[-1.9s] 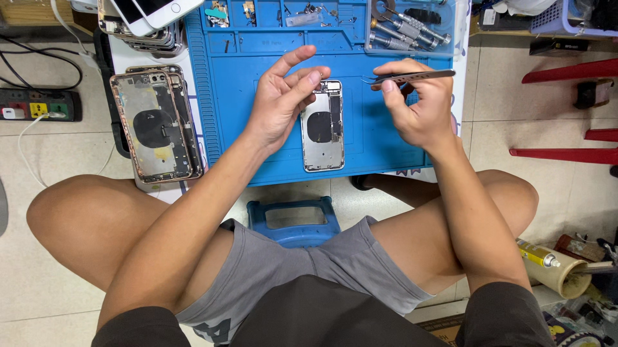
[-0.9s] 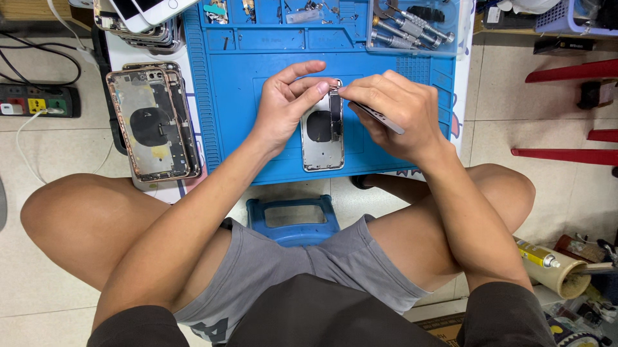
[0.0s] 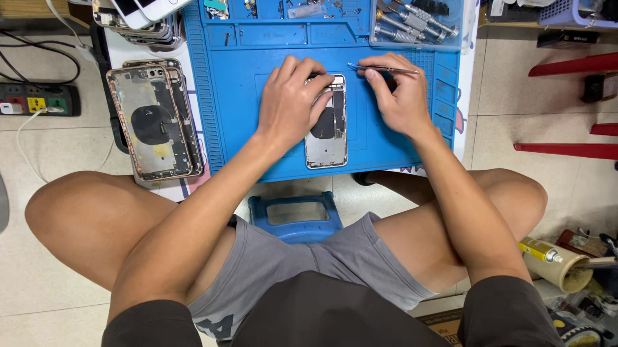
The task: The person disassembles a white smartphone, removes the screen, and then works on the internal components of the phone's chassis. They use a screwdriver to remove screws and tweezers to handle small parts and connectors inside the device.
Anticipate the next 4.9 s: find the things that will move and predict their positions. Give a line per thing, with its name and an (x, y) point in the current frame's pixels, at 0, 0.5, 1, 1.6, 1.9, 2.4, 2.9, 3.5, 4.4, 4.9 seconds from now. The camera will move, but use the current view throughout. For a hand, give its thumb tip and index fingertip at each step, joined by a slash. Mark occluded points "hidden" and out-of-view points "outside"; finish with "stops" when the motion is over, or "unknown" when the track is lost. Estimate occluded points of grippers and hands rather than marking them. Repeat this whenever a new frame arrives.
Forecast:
metal tweezers: (384, 68) (382, 69) (376, 86) (375, 85) (374, 85) (375, 87) (372, 72) (373, 64) (370, 60) (377, 51)
small silver metal bracket: (338, 80) (338, 80) (338, 80) (335, 84) (336, 87) (336, 88) (338, 58) (334, 55) stops
left hand: (330, 92)/(330, 80) (330, 93)/(330, 78) (332, 93)/(328, 77) (331, 92)/(326, 83) (333, 89)/(328, 81) (328, 86)/(328, 76) (323, 90)/(323, 75) (322, 91)/(323, 76) (322, 92)/(322, 77) (331, 93)/(327, 57)
right hand: (368, 69)/(359, 64) (366, 68)/(358, 62) (358, 87)/(351, 80) (359, 89)/(351, 83) (358, 89)/(350, 84) (358, 88)/(349, 85) (358, 67)/(350, 64) (364, 63)/(357, 55) (350, 60)/(344, 54) (361, 52)/(352, 51)

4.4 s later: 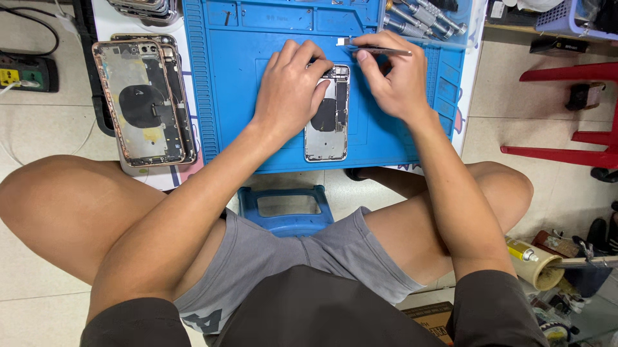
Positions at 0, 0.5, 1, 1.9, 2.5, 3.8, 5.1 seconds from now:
white smartphone chassis: (326, 114) (326, 114) (326, 114) (326, 114) (326, 114) (329, 135) (383, 119)
metal tweezers: (380, 50) (388, 42) (386, 50) (371, 60) (371, 51) (353, 39) (395, 231)
small silver metal bracket: (343, 41) (345, 41) (345, 43) (339, 54) (339, 53) hidden (345, 41)
left hand: (327, 81)/(329, 66) (336, 82)/(335, 44) (335, 79)/(332, 44) (337, 80)/(332, 47) (335, 84)/(331, 50) (339, 109)/(347, 101) (369, 181)/(366, 179)
right hand: (360, 49)/(353, 42) (371, 41)/(361, 40) (366, 48)/(358, 44) (355, 57)/(350, 52) (359, 46)/(352, 47) (346, 48)/(344, 38) (405, 180)/(394, 177)

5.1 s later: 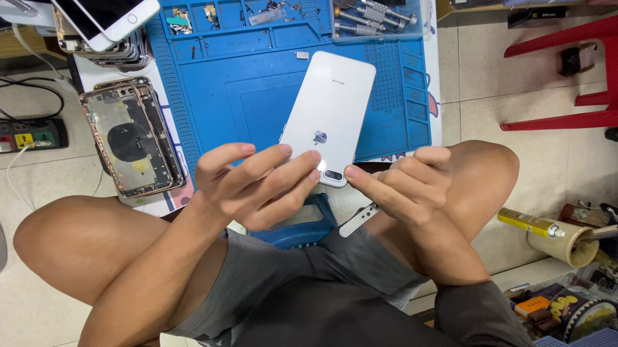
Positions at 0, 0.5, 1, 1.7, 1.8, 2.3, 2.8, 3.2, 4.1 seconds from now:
white smartphone chassis: (328, 116) (289, 140) (292, 134) (291, 137) (290, 137) (287, 142) stops
metal tweezers: (361, 218) (362, 76) (364, 90) (337, 99) (335, 100) (326, 109) (320, 114) (315, 121) (323, 119)
left hand: (315, 172)/(319, 172) (296, 102)/(293, 94) (297, 105)/(297, 88) (294, 107)/(295, 87) (295, 108)/(291, 90) (288, 110)/(287, 96) stops
right hand: (363, 168)/(350, 167) (340, 79)/(339, 81) (345, 84)/(342, 83) (344, 104)/(335, 89) (336, 100)/(334, 95) (309, 109)/(309, 104) (305, 111)/(305, 111) (304, 113)/(303, 114) (308, 113)/(309, 116)

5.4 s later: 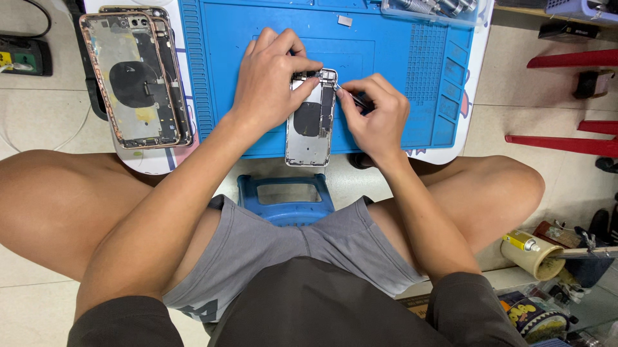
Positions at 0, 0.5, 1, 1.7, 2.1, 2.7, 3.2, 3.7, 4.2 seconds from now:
metal tweezers: (355, 99) (360, 93) (358, 81) (349, 77) (347, 79) (358, 83) (362, 82) stops
left hand: (319, 80)/(321, 64) (324, 84)/(325, 68) (323, 83)/(324, 66) (320, 81)/(323, 66) (316, 84)/(321, 67) (320, 84)/(321, 70) (317, 67)/(314, 82) (319, 72)/(320, 86) (321, 64)/(319, 71)
right hand: (341, 87)/(342, 93) (344, 83)/(345, 85) (342, 71)/(344, 78) (338, 77)/(335, 67) (336, 79)/(336, 71) (343, 80)/(344, 66) (346, 77)/(347, 66) stops

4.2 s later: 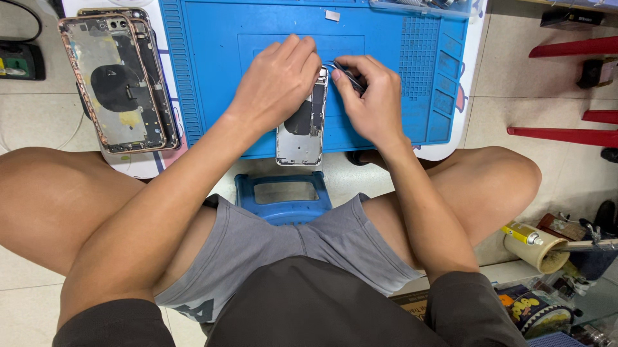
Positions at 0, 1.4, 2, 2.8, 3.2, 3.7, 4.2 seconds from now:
white smartphone chassis: (301, 117) (306, 139) (293, 123) (298, 124) (301, 122) (299, 122) (300, 115)
metal tweezers: (350, 77) (354, 98) (353, 95) (352, 95) (363, 96) (366, 101) (358, 90)
left hand: (307, 61)/(305, 68) (310, 79)/(317, 86) (318, 71)/(312, 77) (313, 71)/(316, 75) (329, 101)/(321, 82) (326, 104)/(323, 86) (310, 84)/(309, 72)
right hand: (335, 72)/(335, 64) (330, 85)/(334, 119) (329, 86)/(333, 112) (331, 86)/(336, 112) (342, 87)/(348, 113) (343, 93)/(345, 117) (340, 87)/(338, 102)

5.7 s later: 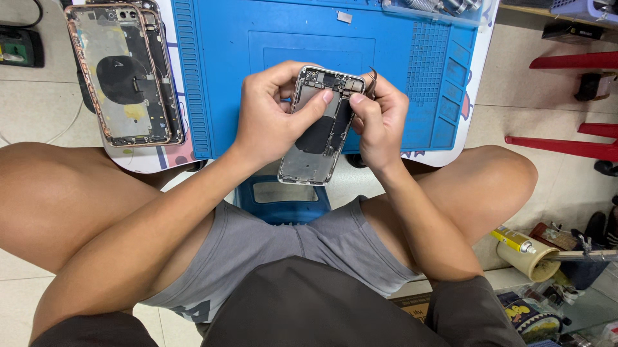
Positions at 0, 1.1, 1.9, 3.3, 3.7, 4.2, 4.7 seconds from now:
white smartphone chassis: (320, 125) (329, 126) (321, 124) (319, 106) (303, 97) (308, 101) (313, 102)
metal tweezers: (371, 88) (380, 86) (374, 89) (350, 123) (355, 75) (339, 86) (341, 93)
left hand: (329, 92)/(325, 80) (337, 92)/(334, 79) (326, 82)/(323, 51) (329, 93)/(340, 83) (309, 75)/(300, 60) (315, 81)/(302, 72) (320, 91)/(316, 94)
right hand: (356, 94)/(355, 105) (359, 91)/(358, 98) (346, 82)/(348, 77) (336, 94)/(349, 93) (363, 78)/(351, 74) (345, 89)/(340, 85) (346, 97)/(340, 98)

